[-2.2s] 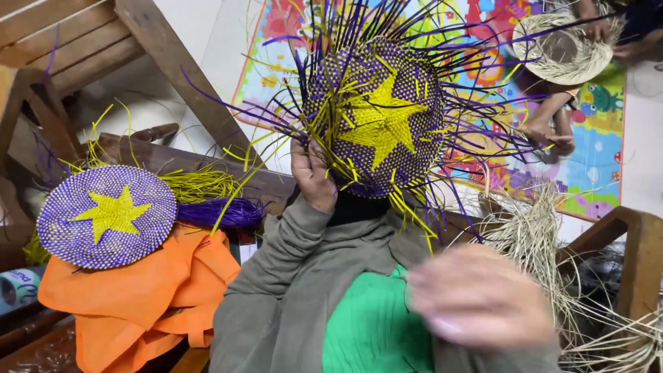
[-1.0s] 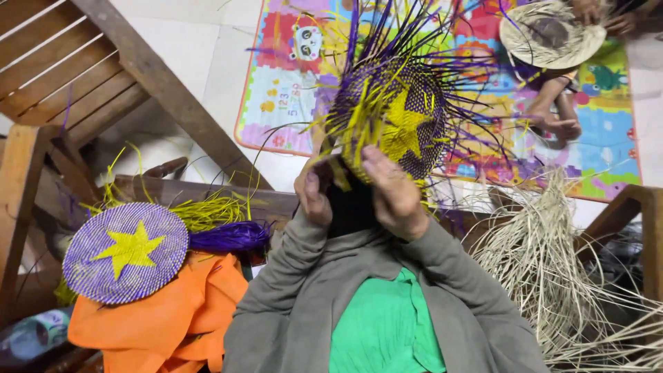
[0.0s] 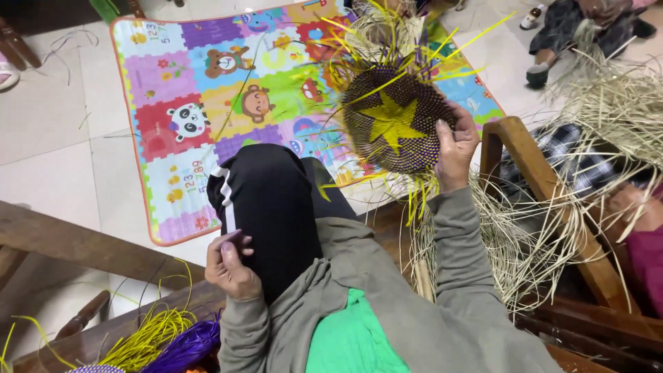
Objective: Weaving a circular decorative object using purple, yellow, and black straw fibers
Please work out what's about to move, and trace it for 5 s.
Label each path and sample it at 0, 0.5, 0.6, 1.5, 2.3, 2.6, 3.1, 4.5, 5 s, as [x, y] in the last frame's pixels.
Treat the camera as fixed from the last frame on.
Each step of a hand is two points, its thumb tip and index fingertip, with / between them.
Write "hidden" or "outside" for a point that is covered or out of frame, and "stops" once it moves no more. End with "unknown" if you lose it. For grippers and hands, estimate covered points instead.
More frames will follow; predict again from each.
unfinished woven star disc with loose purple and yellow strands: [398, 120] [392, 114] [391, 114] [380, 129] [370, 137] [368, 140] [311, 157] [232, 228] [232, 224]
left hand: [223, 241]/[238, 232] [230, 243]/[241, 232] [230, 241]/[242, 232] [229, 237]/[241, 230] [227, 239]/[240, 231] [225, 244]/[234, 237] [212, 263]/[223, 254] [204, 271]/[214, 267] [202, 271]/[213, 264]
right hand: [441, 118]/[446, 104] [439, 122]/[455, 101] [438, 124]/[455, 102] [409, 146]/[418, 134] [411, 143]/[423, 128] [414, 140]/[408, 135] [354, 192]/[362, 192] [248, 275]/[231, 279] [250, 273]/[231, 279]

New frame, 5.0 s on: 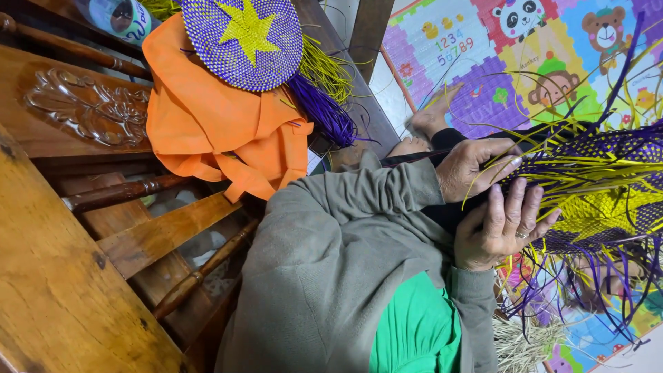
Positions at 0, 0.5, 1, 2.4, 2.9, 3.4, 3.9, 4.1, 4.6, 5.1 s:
unfinished woven star disc with loose purple and yellow strands: [603, 195] [610, 193] [615, 201] [596, 213] [600, 212] [608, 217] [577, 212] [567, 215] [567, 216] [592, 227]
left hand: [516, 161]/[518, 169] [519, 154]/[527, 157] [534, 159]/[534, 167] [516, 187]/[496, 188] [519, 194]/[516, 184] [521, 197]/[527, 190] [512, 189]/[520, 181] [452, 133]/[460, 128] [170, 16]/outside unknown
right hand: [499, 205]/[495, 188] [490, 199]/[491, 182] [488, 203]/[499, 187] [497, 205]/[504, 201] [536, 205]/[545, 196] [540, 199]/[542, 183] [501, 198]/[515, 208] [479, 196]/[501, 208] [477, 193]/[497, 206] [484, 200]/[499, 212]

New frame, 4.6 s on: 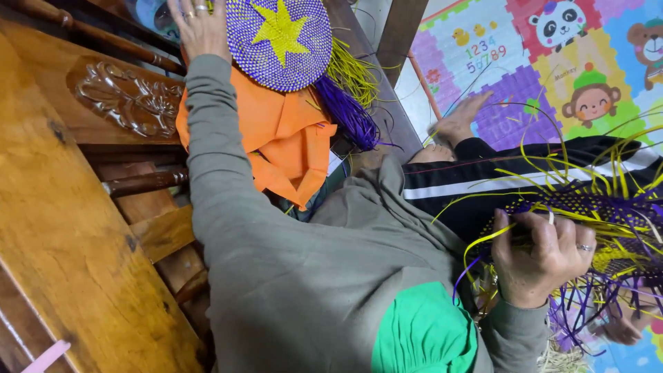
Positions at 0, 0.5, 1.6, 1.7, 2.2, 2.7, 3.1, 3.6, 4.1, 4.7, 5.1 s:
unfinished woven star disc with loose purple and yellow strands: [601, 236] [628, 250] [636, 256] stops
round-edged purple woven disc with yellow star: [279, 33] hidden [461, 51] [464, 53] [461, 59] [463, 62] [462, 60] [460, 57] [460, 54] [450, 39] outside
right hand: [503, 207]/[524, 221] [510, 214]/[526, 227] stops

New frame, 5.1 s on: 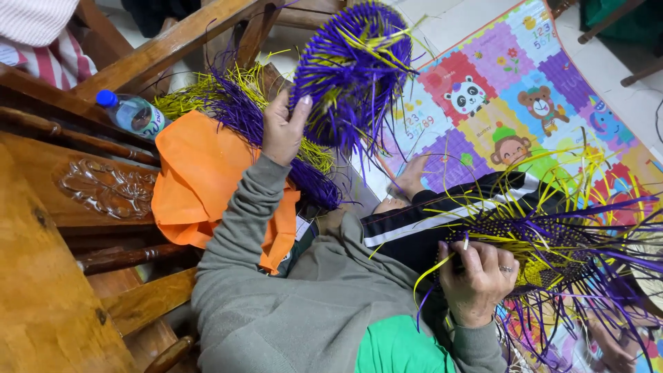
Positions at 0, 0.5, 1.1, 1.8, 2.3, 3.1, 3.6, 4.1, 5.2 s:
round-edged purple woven disc with yellow star: [350, 75] [354, 122] [367, 132] [369, 135] [368, 132] [341, 144] [357, 124] [440, 137] [474, 138]
left hand: [308, 96]/[316, 92] [313, 110]/[319, 119] [316, 120]/[319, 120] [326, 126]/[329, 127] [324, 124]/[326, 122] [309, 114]/[313, 110] [310, 113]/[308, 104] [377, 124]/[383, 124] [398, 137]/[410, 141]
right hand: [445, 240]/[456, 248] [445, 241]/[457, 248] [445, 241]/[456, 249] [444, 240]/[455, 249] [445, 239]/[455, 248] [445, 240]/[454, 248] [443, 239]/[453, 247] [428, 222]/[445, 180] [416, 225]/[436, 203]

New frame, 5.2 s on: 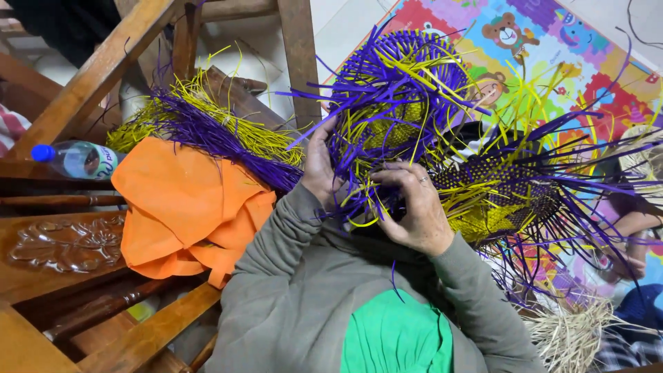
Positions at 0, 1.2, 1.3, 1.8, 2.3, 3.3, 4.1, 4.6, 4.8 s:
round-edged purple woven disc with yellow star: [399, 104] [394, 110] [392, 111] [354, 100] [180, 105] [230, 114] stops
left hand: [336, 117]/[351, 118] [336, 131]/[349, 128] [336, 130]/[349, 127] [304, 110]/[323, 105] [189, 112]/[178, 99] [350, 176]/[357, 180] [390, 189]/[390, 188] [423, 197]/[426, 194] [430, 194]/[428, 196]
right hand: [370, 206]/[383, 180] [362, 206]/[377, 151] [360, 205]/[374, 153] [358, 206]/[365, 157] [354, 208]/[356, 168] [359, 209]/[356, 205] [443, 261]/[447, 232] [448, 218]/[455, 206] [442, 212]/[456, 197]

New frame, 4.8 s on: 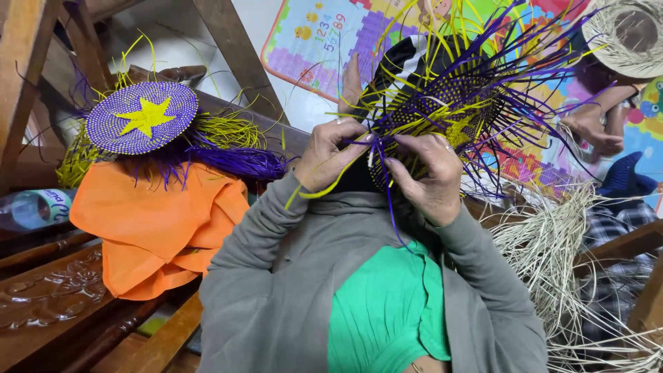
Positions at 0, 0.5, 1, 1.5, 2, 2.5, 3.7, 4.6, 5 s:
right hand: [386, 156]/[395, 136] [384, 153]/[388, 131] [380, 154]/[380, 133] [381, 158]/[388, 134] [384, 158]/[382, 152] [376, 139]/[374, 140] [375, 158]/[371, 149] [381, 158]/[379, 148] [383, 154]/[383, 139]

